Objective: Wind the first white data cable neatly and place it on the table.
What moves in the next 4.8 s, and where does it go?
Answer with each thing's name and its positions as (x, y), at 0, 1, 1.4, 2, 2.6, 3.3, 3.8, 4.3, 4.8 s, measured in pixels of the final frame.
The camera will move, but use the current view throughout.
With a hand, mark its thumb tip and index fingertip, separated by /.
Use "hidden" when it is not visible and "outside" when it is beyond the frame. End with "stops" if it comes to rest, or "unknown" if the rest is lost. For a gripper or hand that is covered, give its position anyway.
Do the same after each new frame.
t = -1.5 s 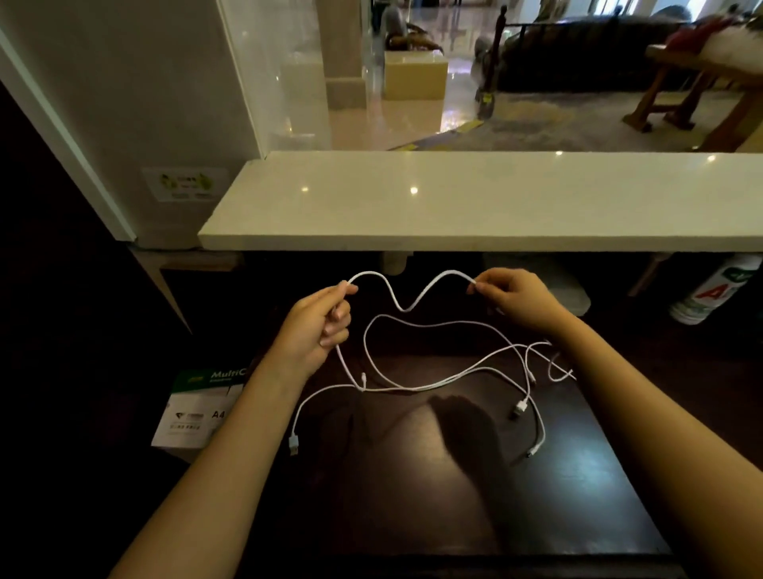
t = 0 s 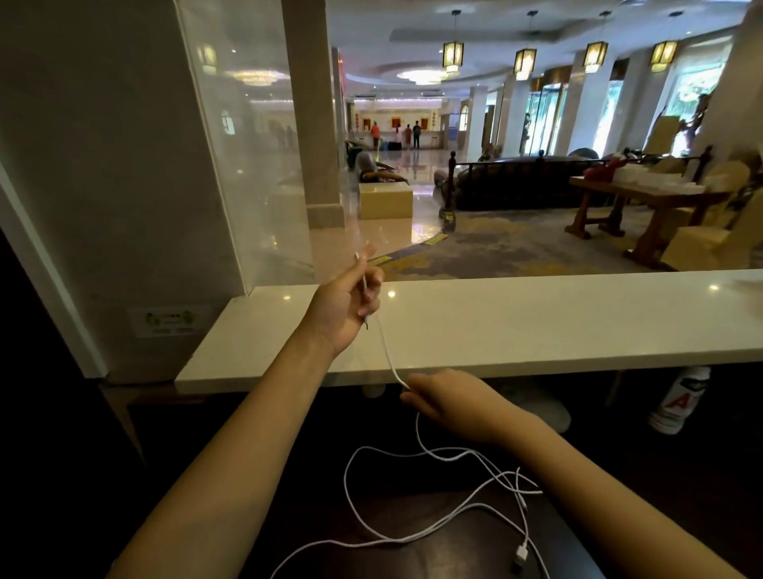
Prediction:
white data cable: (395, 372) (430, 377) (434, 384) (376, 365) (381, 389) (394, 373) (342, 353) (380, 397) (394, 386)
left hand: (368, 258)/(378, 246) (390, 321)/(401, 338) (387, 338)/(398, 345) (326, 317)/(348, 306) (363, 337)/(388, 330) (372, 339)/(375, 348) (312, 322)/(328, 325) (373, 353)/(398, 362) (379, 352)/(381, 365)
right hand: (401, 394)/(412, 398) (413, 325)/(410, 346) (421, 333)/(411, 356) (412, 430)/(405, 426) (376, 344)/(376, 333) (425, 366)/(420, 393) (424, 436)/(420, 436) (358, 366)/(361, 351) (407, 343)/(390, 370)

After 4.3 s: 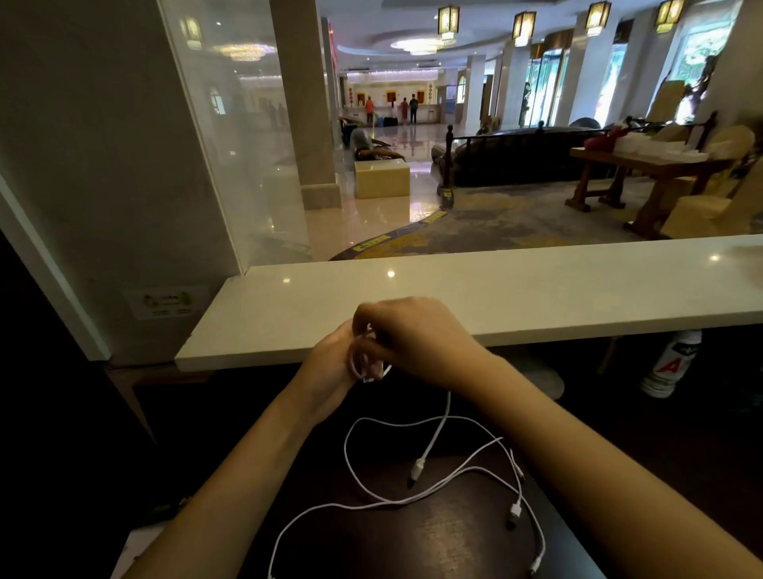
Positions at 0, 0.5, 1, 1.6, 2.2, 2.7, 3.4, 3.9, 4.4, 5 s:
white data cable: (372, 364) (385, 353) (386, 362) (345, 347) (395, 387) (384, 377) (371, 392) (375, 411) (375, 411) (358, 399)
left hand: (365, 323)/(389, 331) (369, 320)/(372, 333) (361, 334)/(370, 342) (326, 324)/(345, 319) (375, 347)/(394, 366) (367, 354)/(376, 364) (361, 371)/(380, 381) (370, 352)/(362, 390) (365, 369)/(365, 395) (345, 369)/(349, 379)
right hand: (349, 334)/(352, 321) (398, 311)/(382, 339) (398, 337)/(389, 353) (376, 419)/(385, 407) (396, 333)/(396, 326) (397, 368)/(395, 380) (387, 366)/(377, 351) (382, 404)/(373, 406) (380, 362)/(381, 367) (399, 392)/(401, 389)

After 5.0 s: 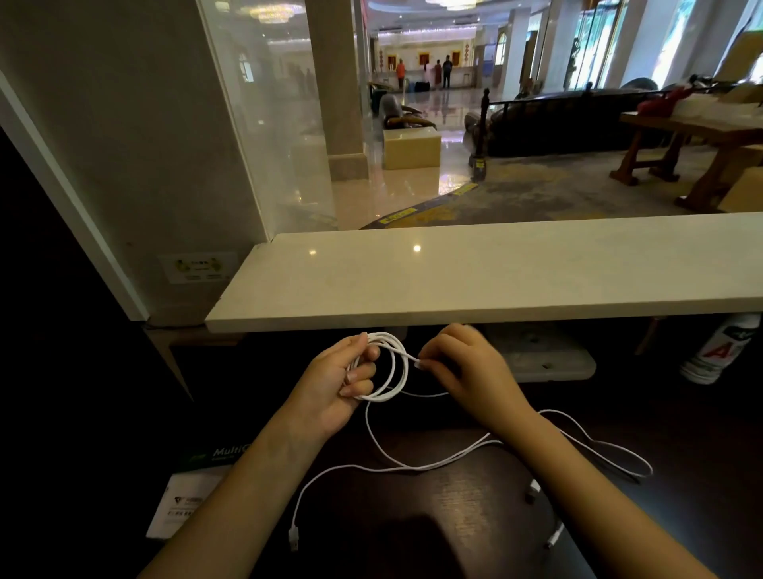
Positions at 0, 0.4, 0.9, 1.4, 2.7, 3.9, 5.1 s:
white data cable: (380, 367) (402, 358) (404, 326) (371, 302) (325, 327) (382, 353) (391, 336)
left hand: (368, 336)/(372, 347) (385, 328)/(397, 335) (391, 299)/(400, 306) (358, 282)/(367, 286) (322, 304)/(335, 291) (369, 319)/(376, 339) (376, 306)/(384, 323)
right hand: (422, 361)/(424, 359) (414, 347)/(401, 352) (395, 309)/(380, 318) (370, 293)/(366, 301) (334, 321)/(361, 350) (389, 337)/(378, 328) (395, 335)/(403, 326)

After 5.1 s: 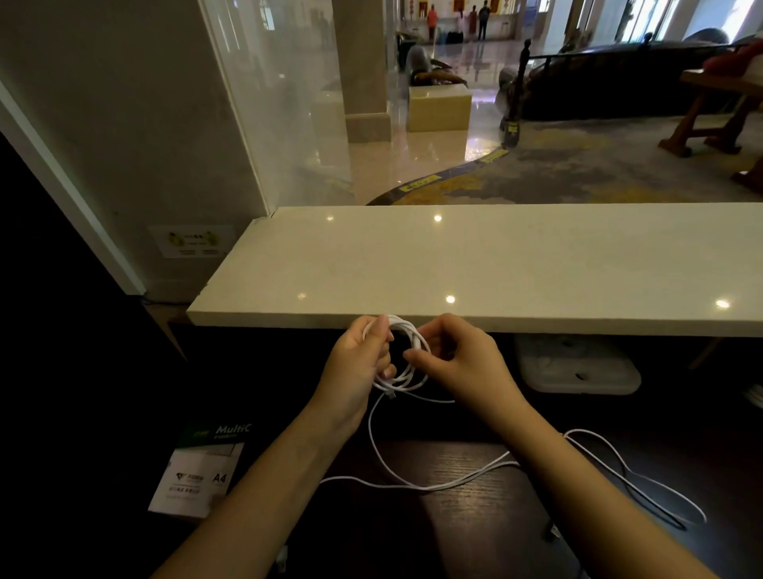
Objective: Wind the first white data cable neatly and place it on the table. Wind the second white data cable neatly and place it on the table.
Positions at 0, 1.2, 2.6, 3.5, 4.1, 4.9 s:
white data cable: (399, 355) (392, 365) (318, 453) stops
white data cable: (489, 464) (489, 464) (489, 464) (404, 353) (408, 358) (390, 352)
left hand: (383, 313)/(392, 335) (388, 333)/(385, 347) (274, 462)/(288, 432) (271, 309)/(307, 280) (388, 326)/(416, 368) (407, 334)/(430, 326)
right hand: (404, 352)/(415, 340) (410, 358)/(384, 346) (347, 480)/(354, 458) (423, 397)/(413, 415) (414, 311)/(425, 311) (394, 359)/(398, 346)

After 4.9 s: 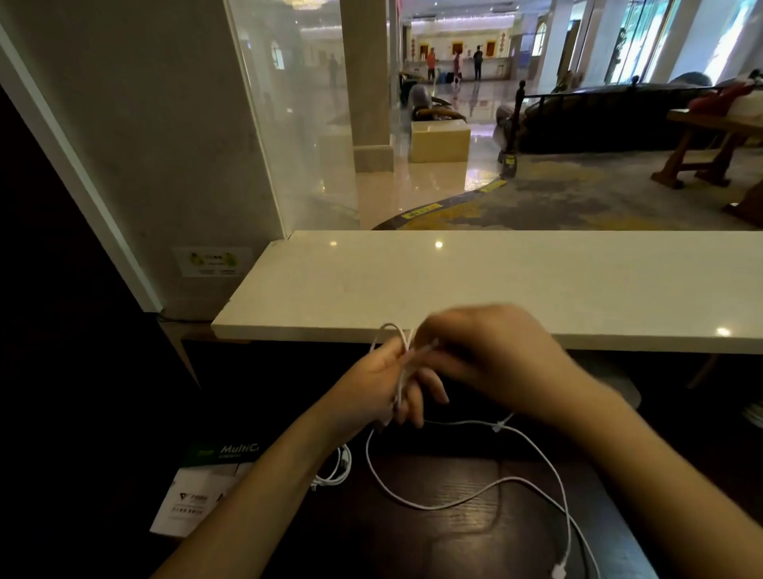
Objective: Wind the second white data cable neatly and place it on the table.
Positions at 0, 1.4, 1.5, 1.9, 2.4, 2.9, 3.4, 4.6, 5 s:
white data cable: (402, 364) (401, 355) (404, 358) (404, 358) (402, 369) (401, 364) (390, 352) (395, 344) (398, 342)
left hand: (422, 342)/(442, 336) (389, 305)/(398, 330) (386, 314)/(392, 341) (399, 327)/(409, 342) (371, 319)/(380, 345) (376, 317)/(386, 345) (368, 319)/(379, 346) (361, 310)/(383, 326) (373, 310)/(390, 328)
right hand: (414, 359)/(415, 351) (408, 350)/(395, 346) (408, 353)/(401, 345) (427, 337)/(429, 329) (446, 339)/(446, 351) (443, 316)/(423, 332) (411, 378)/(396, 369) (410, 351)/(404, 341) (389, 373)/(388, 368)

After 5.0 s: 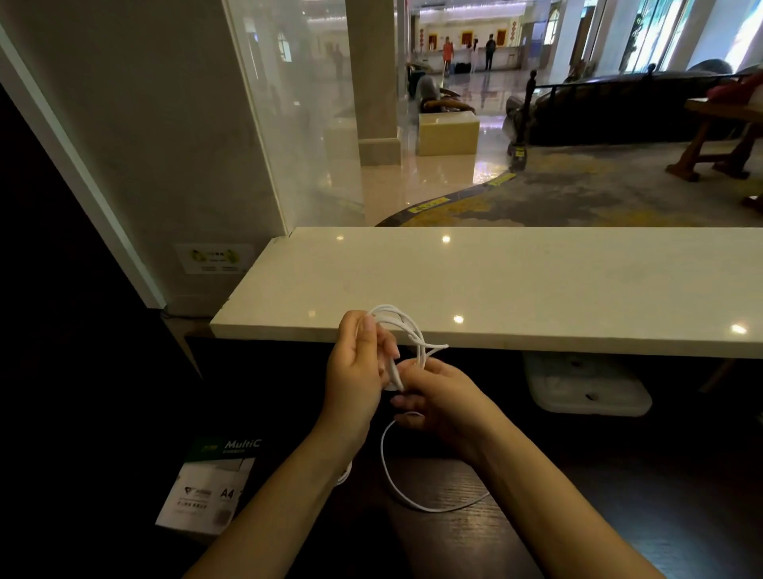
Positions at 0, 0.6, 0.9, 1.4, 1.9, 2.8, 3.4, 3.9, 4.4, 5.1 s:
white data cable: (398, 344) (375, 331) (390, 342) (399, 336) (406, 338) (379, 382) (386, 383) (394, 399) (397, 411) (346, 497)
left hand: (370, 312)/(388, 332) (338, 300)/(355, 313) (356, 303)/(371, 319) (363, 343)/(368, 314) (362, 341)/(365, 313) (378, 350)/(372, 391) (350, 345)/(372, 362) (363, 364)/(383, 375) (381, 382)/(393, 391) (324, 485)/(328, 474)
right hand: (387, 378)/(386, 372) (379, 440)/(384, 443) (405, 352)/(393, 360) (405, 347)/(402, 355) (402, 356)/(395, 364) (392, 355)/(369, 337) (403, 385)/(384, 378) (394, 379)/(388, 356) (401, 369)/(403, 382) (359, 483)/(352, 476)

